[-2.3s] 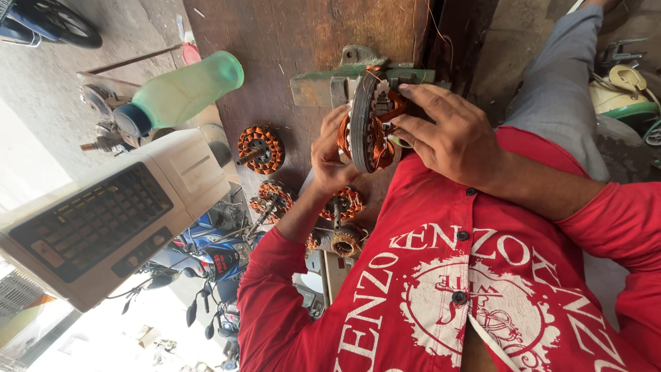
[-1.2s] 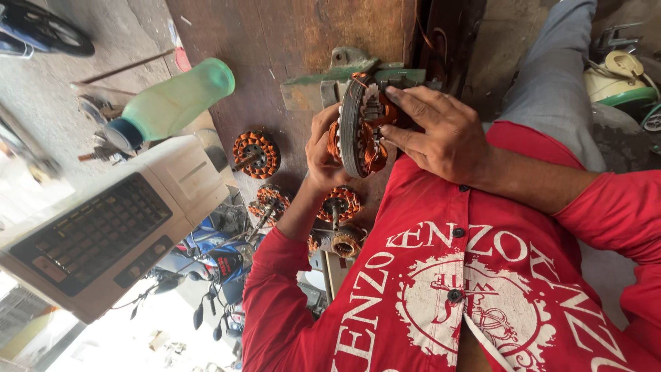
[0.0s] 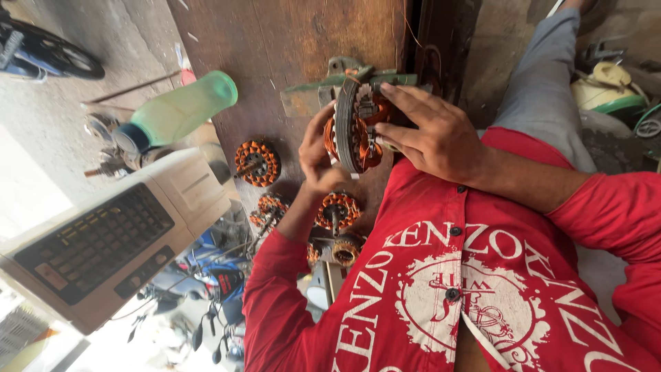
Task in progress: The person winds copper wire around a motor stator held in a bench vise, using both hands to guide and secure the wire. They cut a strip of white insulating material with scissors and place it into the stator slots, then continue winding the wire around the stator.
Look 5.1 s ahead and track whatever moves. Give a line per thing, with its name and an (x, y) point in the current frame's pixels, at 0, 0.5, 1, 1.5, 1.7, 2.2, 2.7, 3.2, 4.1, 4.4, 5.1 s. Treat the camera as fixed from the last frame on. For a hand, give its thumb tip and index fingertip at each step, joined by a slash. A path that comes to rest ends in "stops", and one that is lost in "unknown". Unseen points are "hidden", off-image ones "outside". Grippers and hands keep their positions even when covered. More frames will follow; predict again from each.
motor stator with grey rim and partial copper windings: (353, 126) (358, 135) (359, 135) (357, 135) (359, 136) (361, 145) (360, 144) (360, 130) (362, 133) (363, 138) (355, 134)
left hand: (349, 159)/(346, 125) (358, 147)/(362, 123) (367, 150)/(371, 122) (367, 148)/(369, 121) (363, 148)/(369, 118) (362, 153)/(362, 123) (361, 157)/(360, 129) (363, 160)/(356, 125) (363, 147)/(362, 119) (364, 151)/(359, 124) (378, 177)/(347, 125)
right hand: (390, 144)/(382, 126) (390, 148)/(385, 133) (382, 148)/(384, 136) (384, 148)/(387, 135) (386, 150)/(386, 136) (382, 149)/(382, 135) (390, 150)/(369, 137) (382, 141)/(386, 128) (392, 147)/(386, 133) stops

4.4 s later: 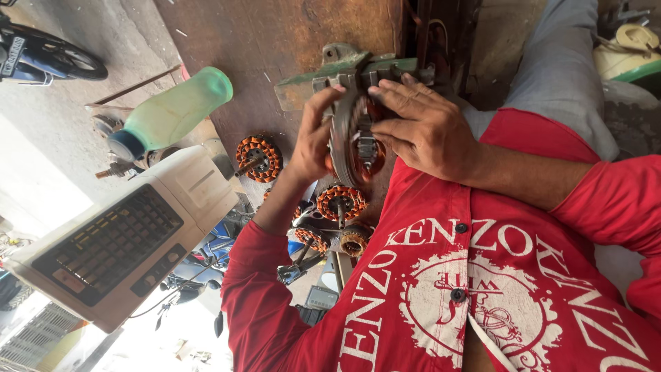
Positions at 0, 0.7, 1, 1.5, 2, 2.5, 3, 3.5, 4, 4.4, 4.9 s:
motor stator with grey rim and partial copper windings: (353, 134) (343, 133) (328, 137) (328, 137) (328, 137) (328, 137) (336, 116) (335, 115) (325, 109) (334, 128) (341, 127)
small white insulation piece: hidden hidden hidden (378, 165) (386, 179) (368, 137) hidden hidden hidden hidden hidden
left hand: (358, 145)/(350, 116) (372, 174)/(336, 121) (341, 170)/(322, 152) (391, 174)/(376, 165) (389, 185)/(373, 164) (337, 193)/(308, 154) (359, 181)/(344, 128) (355, 181)/(342, 122) (309, 162)/(320, 113) (339, 124)/(327, 104) (335, 107)/(336, 106)
right hand: (381, 139)/(377, 125) (376, 143)/(373, 128) (401, 150)/(394, 146) (394, 166)/(384, 162) (403, 187)/(383, 176) (378, 147)/(376, 138) (372, 138)/(366, 129) (371, 136)/(368, 123) (383, 143)/(357, 131) (378, 143)/(363, 126) (381, 142)/(362, 119)

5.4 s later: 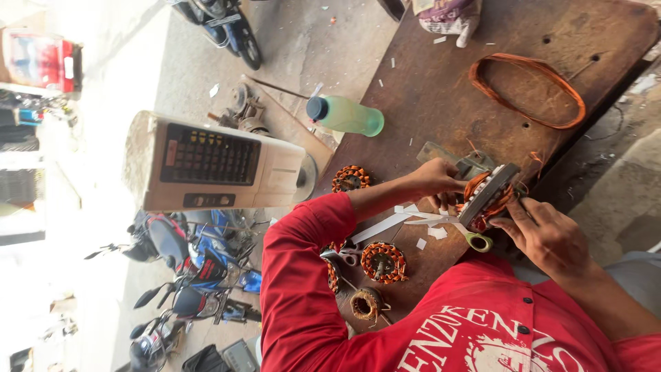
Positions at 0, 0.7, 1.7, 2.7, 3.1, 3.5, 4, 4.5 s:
motor stator with grey rim and partial copper windings: (487, 196) (488, 182) (500, 180) (495, 188) (500, 190) (501, 187) (505, 188) (504, 192)
metal vise handle: hidden hidden hidden hidden (557, 209) (556, 214) (548, 210) (571, 191)
left hand: (470, 187)/(458, 194) (469, 179)/(460, 186) (476, 213)/(476, 185) (476, 220)/(476, 198) (478, 224)/(483, 199) (479, 226)/(484, 193) (485, 237)/(495, 206) (482, 237)/(490, 215)
right hand: (496, 222)/(509, 193) (502, 226)/(510, 196) (496, 223)/(495, 217) (487, 227)/(499, 221) (543, 211)/(559, 197) (537, 218)/(555, 197) (536, 222)/(546, 211) (584, 187)/(574, 169)

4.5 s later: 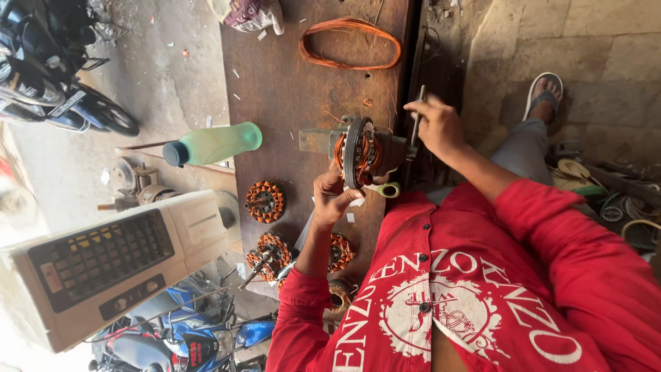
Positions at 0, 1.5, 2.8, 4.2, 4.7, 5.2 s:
motor stator with grey rim and partial copper windings: (357, 152) (373, 144) (367, 145) (361, 145) (364, 147) (357, 160)
metal vise handle: (416, 122) hidden (426, 130) (421, 125) (423, 144) hidden
left hand: (365, 196)/(362, 175) (340, 158)/(352, 151) (358, 177)/(364, 167) (357, 169)/(362, 163) (361, 168)/(366, 161) (374, 194)/(355, 156)
right hand: (423, 114)/(409, 104) (412, 161)/(420, 129) (424, 127)/(424, 132) (429, 163)/(438, 132) (414, 146)/(419, 147) (374, 195)/(377, 172)

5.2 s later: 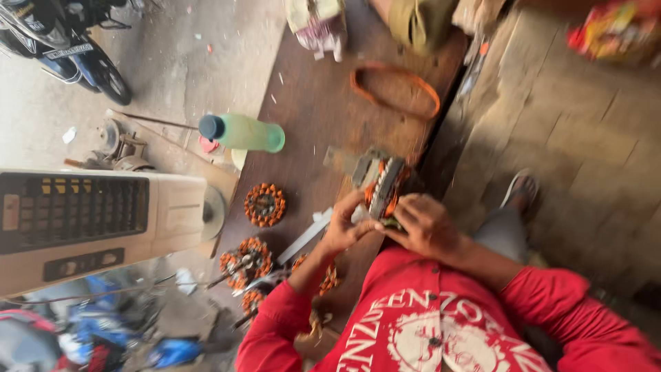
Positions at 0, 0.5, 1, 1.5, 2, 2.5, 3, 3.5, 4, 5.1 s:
motor stator with grey rim and partial copper windings: (386, 189) (391, 195) (400, 182) (402, 197) (400, 202) (383, 174) (383, 189) stops
loop of copper wire: (395, 92) (395, 92) (395, 92) (395, 92) (395, 92) (380, 58) (419, 84) (566, 132) (568, 178) (532, 161)
metal vise handle: hidden hidden hidden (428, 224) (415, 219) stops
left hand: (384, 226)/(376, 188) (386, 230)/(380, 208) (393, 225)/(392, 200) (394, 239)/(389, 216) (391, 240)/(387, 215) (378, 218)/(371, 184) (389, 238)/(367, 222) (518, 181)/(547, 181) (573, 213)/(567, 200) (553, 215)/(551, 206)
right hand: (385, 227)/(395, 206) (394, 228)/(397, 221) (431, 207)/(443, 180) (434, 210)/(429, 226) (434, 222)/(428, 242) (395, 95)/(399, 93) (443, 95)/(442, 95) (559, 165)/(557, 163) (548, 200)/(552, 195) (528, 201)/(547, 175)

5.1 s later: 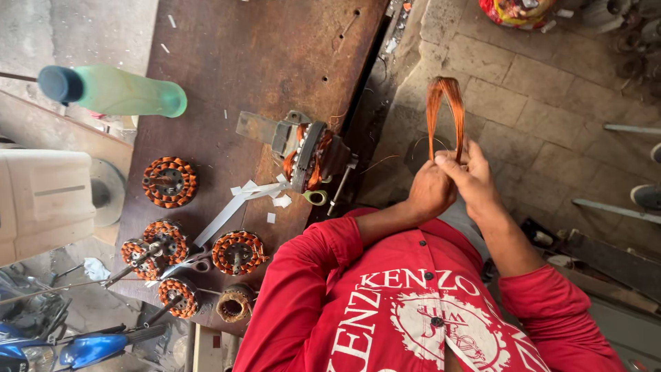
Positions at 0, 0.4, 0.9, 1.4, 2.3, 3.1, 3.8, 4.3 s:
loop of copper wire: (445, 122) (443, 110) (449, 113) (466, 131) (432, 165) (411, 151) (424, 116) (411, 132)
left hand: (462, 175)/(461, 166) (456, 169)/(450, 167) (447, 184)/(450, 176) (448, 196)/(438, 167) (409, 149)/(414, 165) (379, 144)/(388, 162) (383, 125)/(394, 138) (355, 138)/(364, 154)
right hand: (442, 162)/(457, 136) (465, 167)/(475, 145) (445, 171)/(503, 124) (463, 154)/(456, 149) (453, 182)/(446, 161) (587, 155)/(577, 156) (531, 199)/(554, 188) (394, 167)/(394, 140)

